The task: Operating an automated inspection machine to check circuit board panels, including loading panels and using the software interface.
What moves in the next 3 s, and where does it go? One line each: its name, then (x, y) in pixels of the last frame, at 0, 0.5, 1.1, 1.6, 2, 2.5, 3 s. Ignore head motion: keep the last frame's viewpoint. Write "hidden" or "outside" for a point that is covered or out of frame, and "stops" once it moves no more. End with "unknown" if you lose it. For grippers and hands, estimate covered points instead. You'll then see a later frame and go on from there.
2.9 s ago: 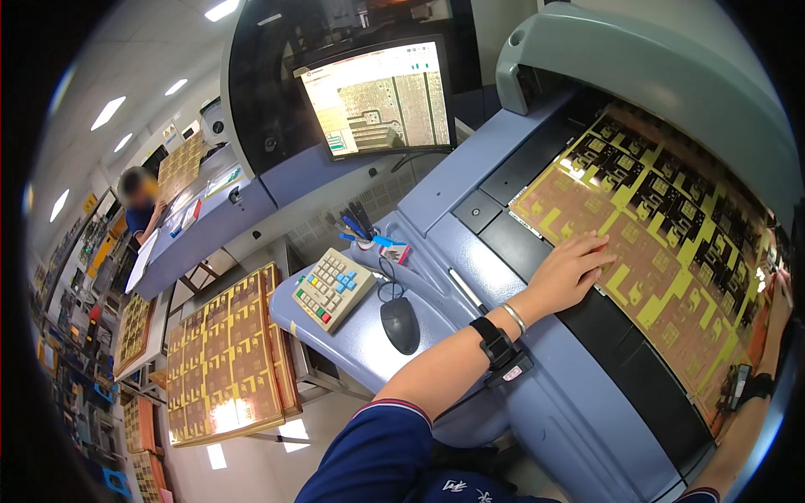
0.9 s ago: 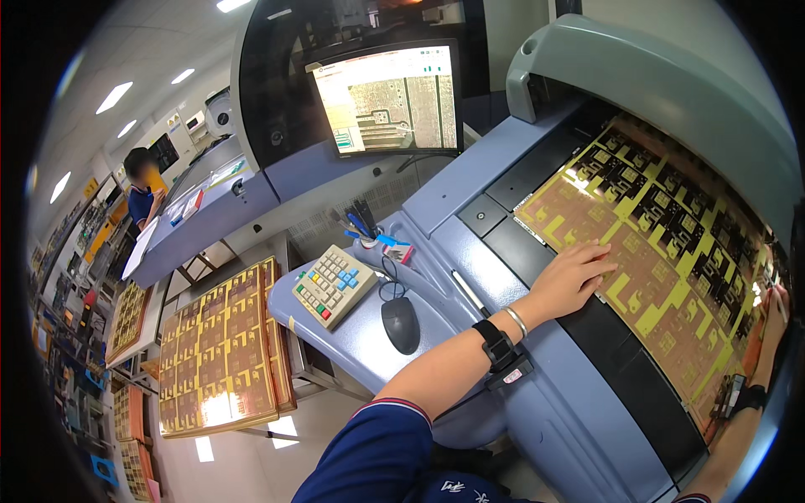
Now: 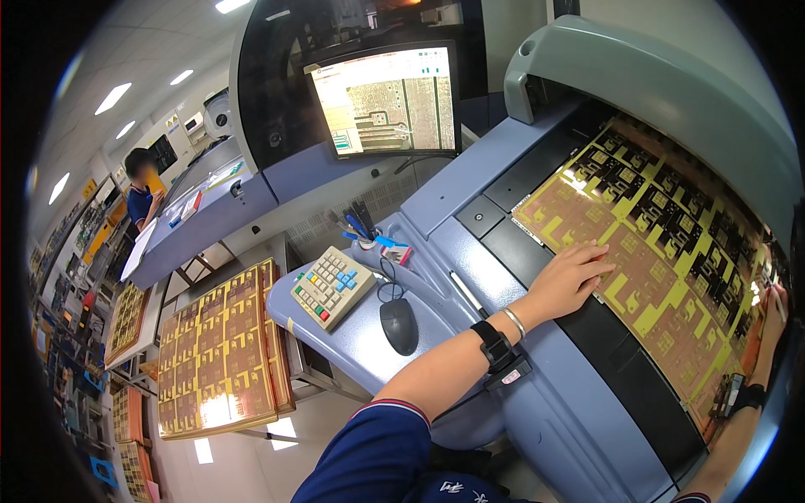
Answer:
slim silver pen-like knife: (774, 289) (773, 286) (784, 288) (776, 303) (776, 305) (776, 306) (782, 304)

